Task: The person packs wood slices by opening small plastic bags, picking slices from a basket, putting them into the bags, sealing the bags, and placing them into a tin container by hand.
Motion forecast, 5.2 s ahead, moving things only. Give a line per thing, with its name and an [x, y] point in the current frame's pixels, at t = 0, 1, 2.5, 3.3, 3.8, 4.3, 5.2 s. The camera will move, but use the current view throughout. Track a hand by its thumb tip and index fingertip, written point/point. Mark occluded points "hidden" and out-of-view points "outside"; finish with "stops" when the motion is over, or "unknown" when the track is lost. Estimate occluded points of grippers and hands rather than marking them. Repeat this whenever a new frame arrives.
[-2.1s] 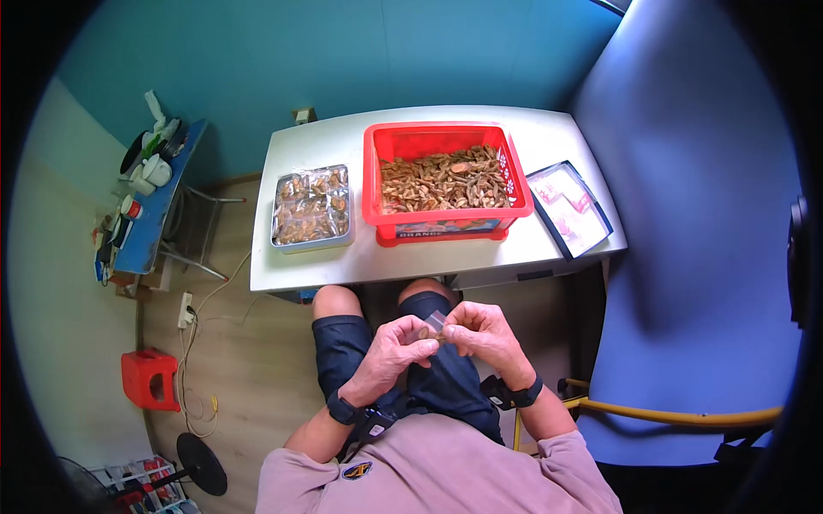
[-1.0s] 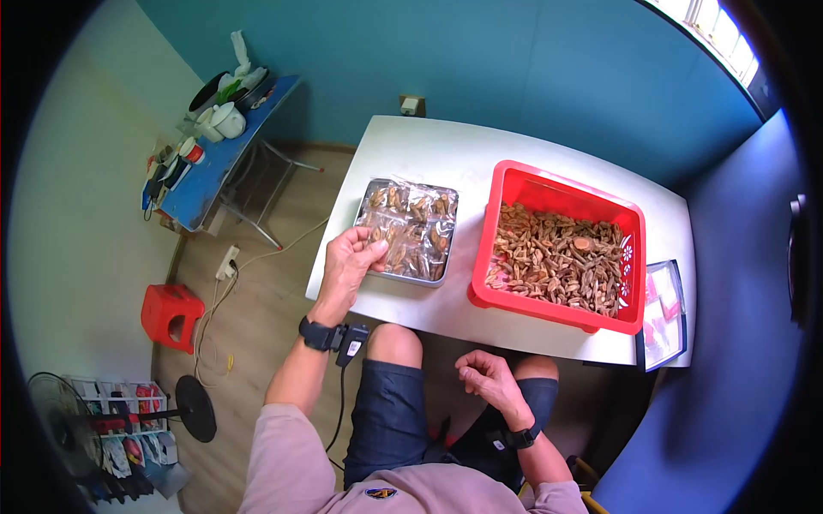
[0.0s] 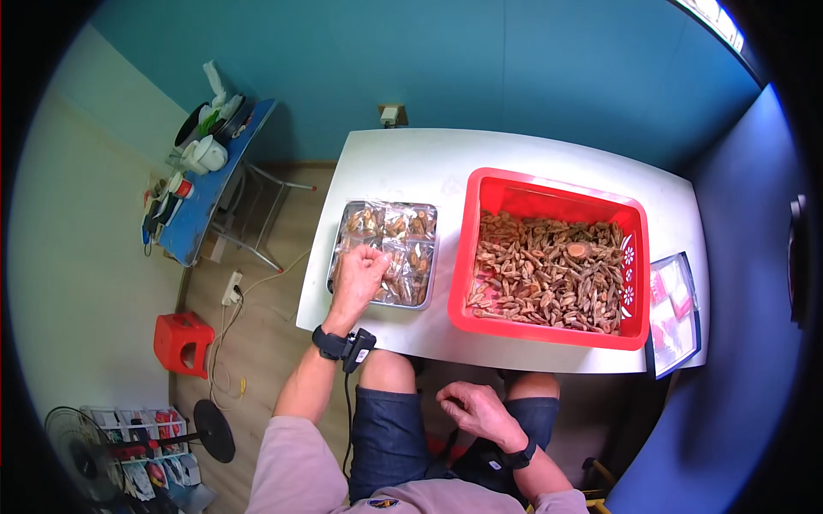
small plastic bag filled with wood slices: [375, 265] [371, 265] [365, 282] [351, 280] stops
left hand: [387, 251]/[383, 258] [387, 251]/[384, 255] [370, 297]/[366, 269] [359, 300]/[339, 273] [358, 331]/[348, 302] [411, 406]/[416, 394] [413, 404]/[418, 394]
right hand: [445, 400]/[442, 395] [441, 406]/[439, 402] [442, 411]/[438, 404] [441, 413]/[440, 406] [508, 422]/[507, 416] [676, 363]/[674, 355] [681, 365]/[678, 366]

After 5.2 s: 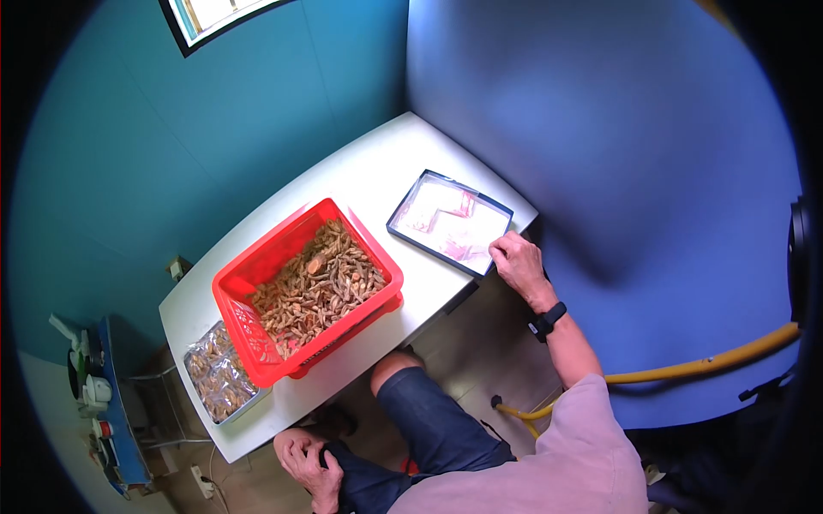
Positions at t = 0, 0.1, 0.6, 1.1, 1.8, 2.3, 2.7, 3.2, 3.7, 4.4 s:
small clear zip bag: hidden hidden [500, 275] [422, 475] [404, 482] [382, 479] [386, 474] [385, 477] [400, 473] [406, 477]
left hand: [325, 452]/[320, 444] [326, 452]/[320, 444] [331, 455]/[324, 447] [388, 486]/[389, 461] [390, 488]/[395, 486] [390, 478]/[390, 478] [392, 478]/[396, 475] [390, 477]/[396, 476] [398, 475]/[395, 473] [401, 480]/[395, 481]
right hand: [492, 244]/[493, 247] [492, 245]/[493, 247] [501, 263]/[499, 271] [436, 471]/[438, 471] [413, 464]/[412, 457] [392, 485]/[393, 474] [393, 474]/[393, 470] [396, 488]/[390, 479] [406, 475]/[398, 470] [410, 472]/[414, 467]

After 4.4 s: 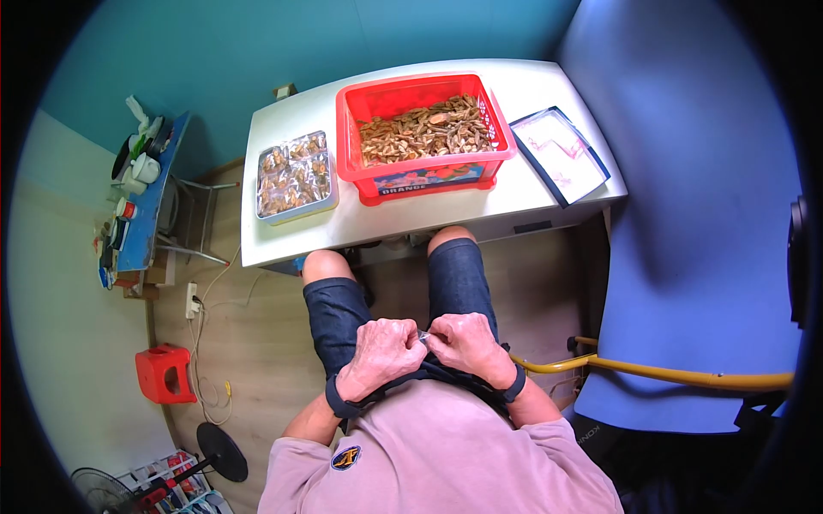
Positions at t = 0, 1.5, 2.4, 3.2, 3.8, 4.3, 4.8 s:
small clear zip bag: [422, 337] [409, 303] [428, 306] [405, 180] [375, 160] [363, 160] [354, 156]
left hand: [416, 337]/[408, 337] [414, 315]/[419, 293] [439, 324]/[441, 299] [409, 186]/[413, 170] [385, 166]/[382, 147] [377, 159]/[377, 145] [374, 153]/[372, 142]
right hand: [429, 332]/[434, 331] [424, 313]/[410, 302] [439, 316]/[432, 307] [420, 189]/[406, 182] [404, 109]/[387, 108] [412, 132]/[402, 130] [428, 154]/[409, 159]

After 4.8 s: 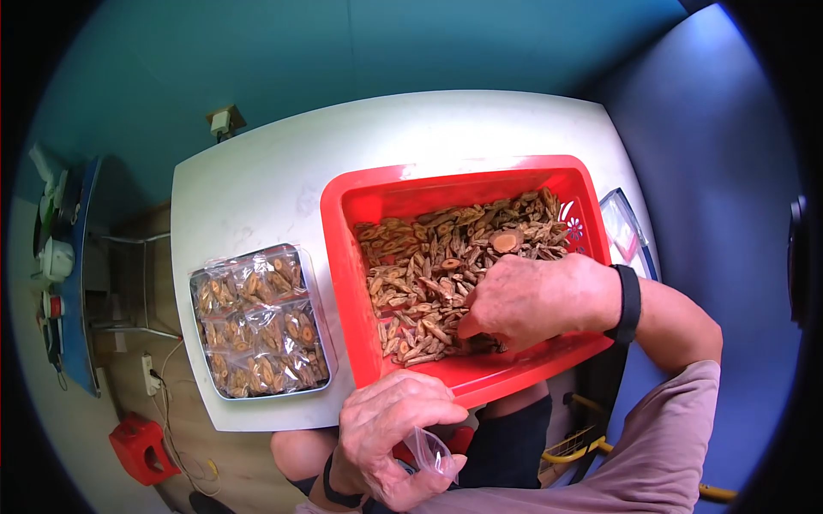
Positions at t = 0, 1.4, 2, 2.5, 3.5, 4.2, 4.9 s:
small clear zip bag: [431, 456] [352, 436] [370, 437] [413, 422] [441, 415] [460, 408] [347, 418]
oblong brown wood slice: hidden hidden hidden hidden [539, 367] [480, 432] hidden
left hand: [472, 453]/[456, 411] [403, 438]/[375, 386] [417, 443]/[393, 392] [450, 438]/[429, 382] [470, 422]/[458, 391] [481, 422]/[468, 397] [390, 417]/[366, 388]
right hand: [502, 333]/[464, 327] [444, 316]/[445, 304] [504, 305]/[504, 284] [537, 298]/[529, 279] [554, 375]/[553, 359] [508, 430]/[510, 426] [505, 334]/[505, 323]

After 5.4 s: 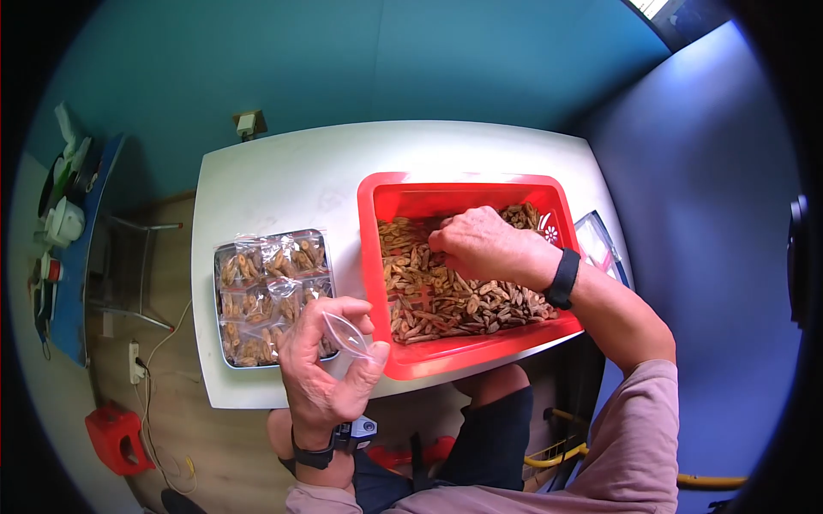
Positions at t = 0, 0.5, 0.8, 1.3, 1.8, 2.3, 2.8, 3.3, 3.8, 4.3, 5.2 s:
small clear zip bag: [346, 339] [366, 343] [378, 348] [422, 348] [465, 360] [464, 361] [466, 364] [469, 364] [464, 367] [457, 380] [463, 380]
narrow brown wood slice: hidden hidden [472, 256] [499, 294] [516, 352] [489, 364] [489, 369] [463, 377] [453, 382] [443, 386] [456, 385]
left hand: [386, 341]/[359, 306] [405, 347]/[380, 312] [417, 350]/[396, 317] [451, 356]/[436, 324] [481, 374]/[471, 346] [477, 371]/[465, 344] [480, 372]/[467, 347] [482, 369]/[467, 351] [486, 372]/[465, 354] [472, 379]/[463, 358] [481, 383]/[476, 353]
right hand: [452, 252]/[447, 245] [455, 246]/[470, 243] [486, 254]/[483, 260] [492, 280]/[498, 290] [521, 344]/[512, 336] [500, 358]/[498, 349] [504, 362]/[505, 353] [478, 374]/[482, 362] [476, 393]/[469, 365] [482, 293]/[467, 286] [428, 262]/[427, 252]

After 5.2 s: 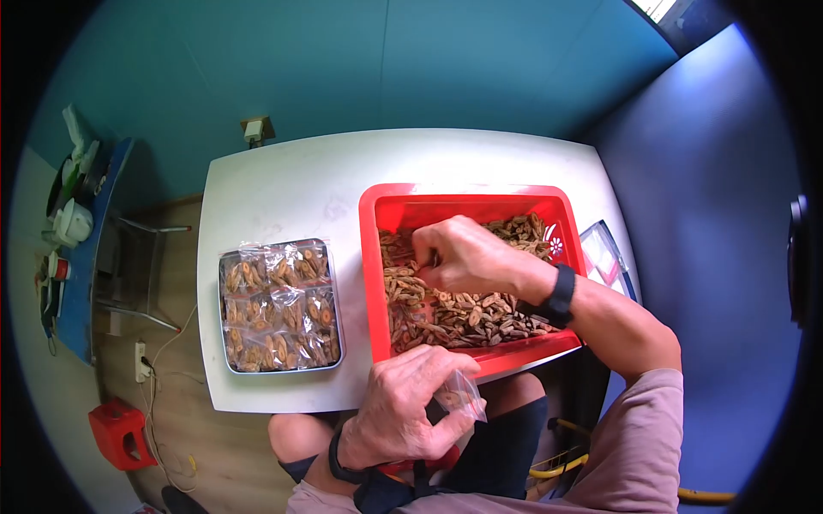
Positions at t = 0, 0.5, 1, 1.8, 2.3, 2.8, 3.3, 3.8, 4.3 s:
small clear zip bag: [459, 394] [455, 382] [456, 381] [457, 377] [457, 378] [457, 373] [463, 377] [454, 379] [452, 376]
oval yellowish wood slice: hidden [502, 340] [484, 374] [478, 382] [484, 380] [480, 379] [477, 380] [454, 378] [449, 376]
left hand: [477, 399]/[473, 369] [472, 386]/[462, 361] [472, 381]/[463, 357] [472, 380]/[458, 363] [479, 387]/[463, 362] [488, 392]/[469, 345] [485, 390]/[473, 353] [483, 387]/[469, 355] [481, 383]/[471, 354]
right hand: [430, 274]/[429, 264] [509, 340]/[506, 331] [505, 379]/[499, 365] [498, 382]/[490, 373] [503, 381]/[497, 374] [499, 380]/[493, 373] [499, 382]/[488, 373] [479, 379]/[472, 364] [506, 377]/[466, 369]

